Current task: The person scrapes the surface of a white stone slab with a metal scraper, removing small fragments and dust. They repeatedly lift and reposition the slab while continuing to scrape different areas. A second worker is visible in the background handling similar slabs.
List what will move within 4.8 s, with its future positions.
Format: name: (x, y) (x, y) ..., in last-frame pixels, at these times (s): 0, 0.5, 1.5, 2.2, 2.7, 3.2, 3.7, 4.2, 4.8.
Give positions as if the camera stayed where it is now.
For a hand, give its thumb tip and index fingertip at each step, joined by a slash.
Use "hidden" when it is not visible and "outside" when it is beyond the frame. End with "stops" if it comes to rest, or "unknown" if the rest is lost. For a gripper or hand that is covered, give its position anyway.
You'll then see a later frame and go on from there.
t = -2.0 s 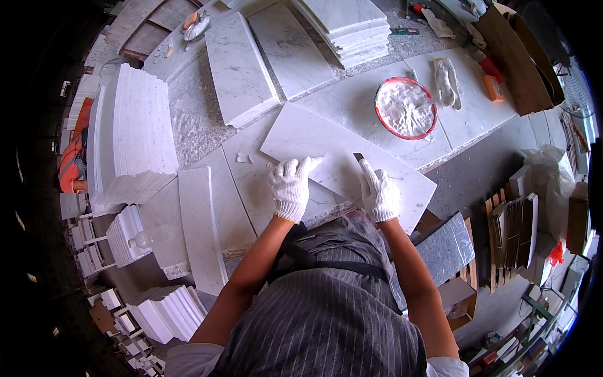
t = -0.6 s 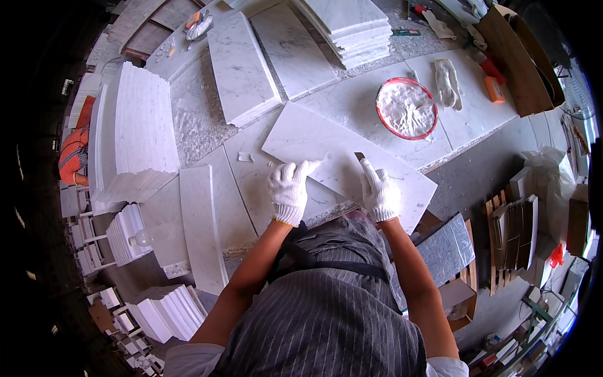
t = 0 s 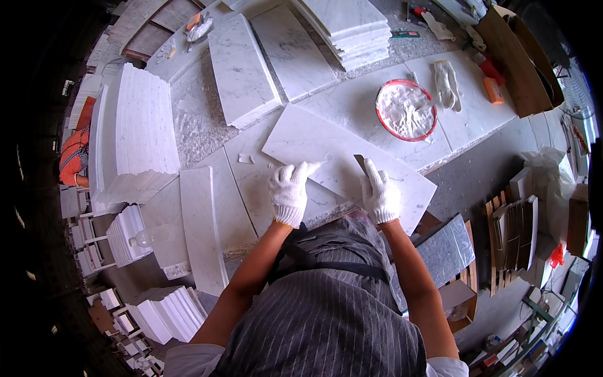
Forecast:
metal scraper blade: (361, 162) (399, 130) (380, 131) (332, 150) (333, 151) (331, 146) (331, 146) (354, 151) (353, 151)
small white squeeze bottle: (308, 169) (295, 157) (293, 164) (291, 168) (290, 168) (291, 167) (291, 162) (298, 153) (307, 153)
left hand: (304, 178)/(303, 164) (299, 166)/(292, 159) (301, 173)/(289, 163) (300, 176)/(288, 165) (298, 175)/(287, 165) (299, 176)/(287, 165) (299, 169)/(289, 159) (299, 160)/(291, 148) (302, 159)/(302, 145)
right hand: (365, 178)/(366, 161) (404, 142)/(403, 129) (385, 142)/(382, 129) (348, 163)/(340, 147) (338, 162)/(337, 150) (340, 161)/(338, 149) (340, 162)/(337, 148) (359, 167)/(358, 151) (356, 169)/(357, 152)

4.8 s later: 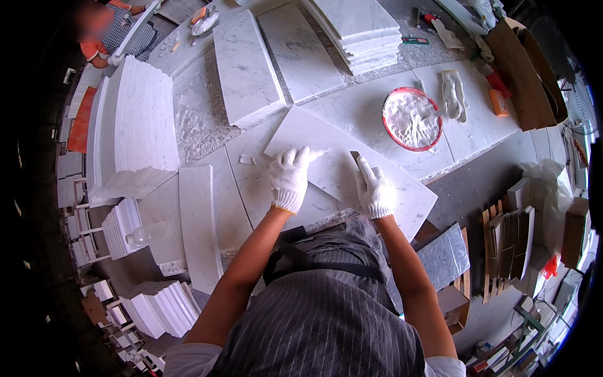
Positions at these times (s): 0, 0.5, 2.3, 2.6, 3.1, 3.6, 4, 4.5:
metal scraper blade: (356, 157) (355, 157) (401, 136) (394, 131) (396, 130) (343, 143) (330, 141) (327, 145)
small white squeeze bottle: (310, 156) (312, 157) (299, 156) (299, 161) (290, 164) (293, 154) stops
left hand: (304, 162)/(305, 149) (305, 163)/(307, 149) (303, 165)/(292, 153) (303, 170)/(292, 159) (295, 172)/(282, 161) (298, 162)/(288, 152) stops
right hand: (358, 175)/(360, 159) (358, 175)/(359, 159) (406, 148)/(406, 135) (399, 139)/(398, 129) (401, 138)/(400, 127) (351, 153)/(350, 139) (340, 153)/(334, 139) (334, 156)/(333, 143)

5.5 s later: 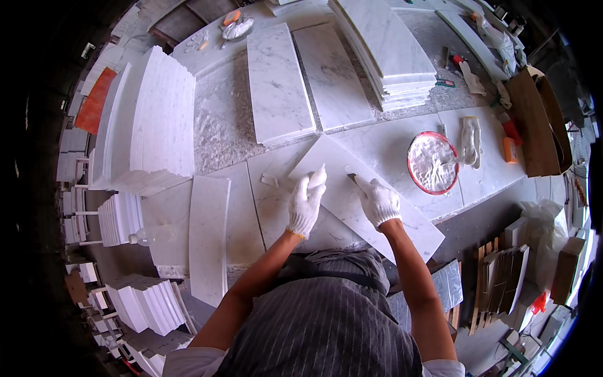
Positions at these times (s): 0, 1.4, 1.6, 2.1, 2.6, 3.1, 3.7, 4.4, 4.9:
metal scraper blade: (353, 178) (379, 183) (379, 183) (379, 182) (380, 182) (435, 180) (431, 177) (433, 176) (363, 183)
small white squeeze bottle: (318, 176) (326, 170) (327, 170) (328, 171) (328, 170) (299, 169) (275, 187) (280, 191) (273, 200)
left hand: (322, 187)/(312, 176) (317, 174)/(325, 165) (317, 174)/(325, 165) (318, 174)/(327, 165) (319, 174)/(326, 164) (300, 178)/(293, 166) (279, 196)/(269, 183) (283, 201)/(272, 189) (280, 210)/(266, 200)
right hand: (363, 191)/(357, 177) (381, 197)/(384, 184) (381, 198)/(385, 184) (380, 197)/(384, 184) (381, 197)/(385, 183) (435, 191)/(439, 180) (432, 184)/(434, 172) (435, 184)/(437, 172) (368, 193)/(369, 180)

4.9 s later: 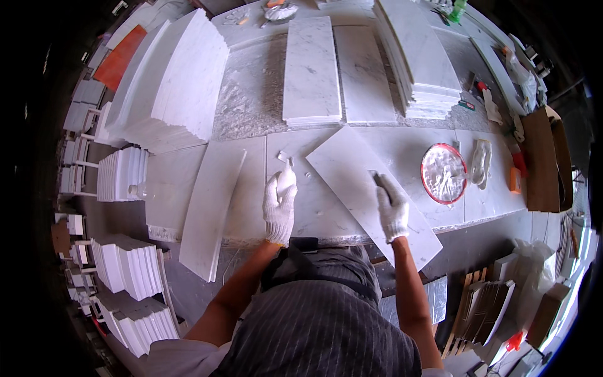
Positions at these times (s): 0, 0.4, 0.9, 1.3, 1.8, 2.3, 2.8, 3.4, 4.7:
metal scraper blade: (377, 179) (326, 160) (326, 156) (322, 158) (322, 165) (321, 168) (388, 190) stops
small white squeeze bottle: (286, 177) (263, 197) (262, 192) (263, 189) (264, 187) (278, 180) (296, 163) (299, 160) (299, 158)
left hand: (292, 188)/(280, 175) (273, 205)/(261, 194) (270, 203)/(259, 191) (272, 200)/(261, 188) (272, 198)/(261, 185) (284, 192)/(274, 180) (294, 171)/(291, 159) (297, 166)/(296, 155) (295, 165)/(294, 154)
right hand: (380, 189)/(382, 177) (330, 168)/(330, 156) (331, 170)/(331, 156) (325, 171)/(324, 158) (327, 178)/(323, 164) (328, 181)/(325, 166) (384, 204)/(390, 192) stops

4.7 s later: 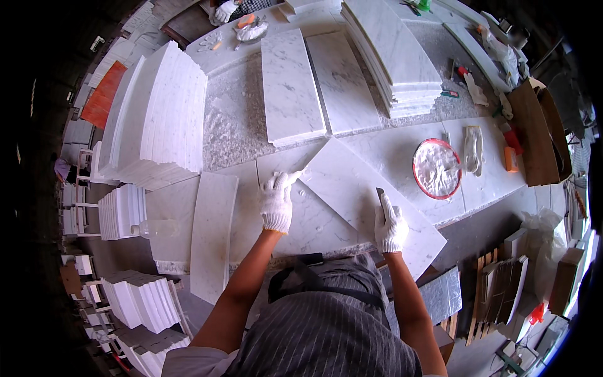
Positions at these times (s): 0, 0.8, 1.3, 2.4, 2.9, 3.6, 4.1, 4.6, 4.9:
metal scraper blade: (381, 194) (383, 195) (402, 216) (372, 204) (370, 202) (368, 192) (366, 199) (371, 200) (365, 191)
small white squeeze bottle: (290, 178) (267, 196) stops
left hand: (288, 185)/(285, 175) (273, 198)/(265, 192) (274, 201)/(262, 194) (334, 217)/(327, 205) (335, 212)/(327, 201) (331, 206)/(328, 200) (332, 208)/(327, 201) stops
right hand: (379, 209)/(383, 196) (385, 210)/(390, 193) (398, 230)/(397, 225) (366, 222)/(378, 202) (359, 220)/(374, 198) (354, 211)/(372, 192) (357, 212)/(371, 197) (360, 210)/(373, 192) (355, 208)/(367, 190)

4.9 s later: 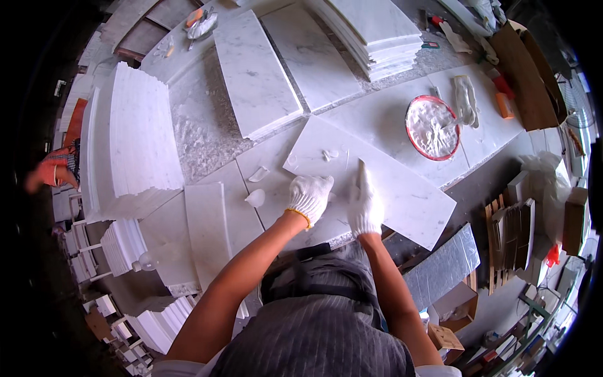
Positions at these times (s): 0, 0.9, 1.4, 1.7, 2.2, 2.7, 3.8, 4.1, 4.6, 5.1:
metal scraper blade: (361, 167) (362, 153) (357, 146) (376, 145) (382, 151) (380, 150) (307, 154) (298, 150) (291, 153) (300, 154)
left hand: (329, 194)/(322, 186) (334, 195)/(323, 187) (335, 195)/(322, 188) (335, 196)/(322, 188) (362, 192)/(358, 167) (335, 186)/(325, 164) (329, 206)/(323, 188) stops
right hand: (353, 187)/(363, 165) (358, 169)/(362, 144) (355, 167)/(355, 145) (378, 165)/(378, 144) (383, 171)/(389, 151) (380, 171)/(385, 152) (318, 173)/(313, 155) (308, 169)/(305, 152) (304, 168)/(298, 152) (309, 170)/(302, 153)

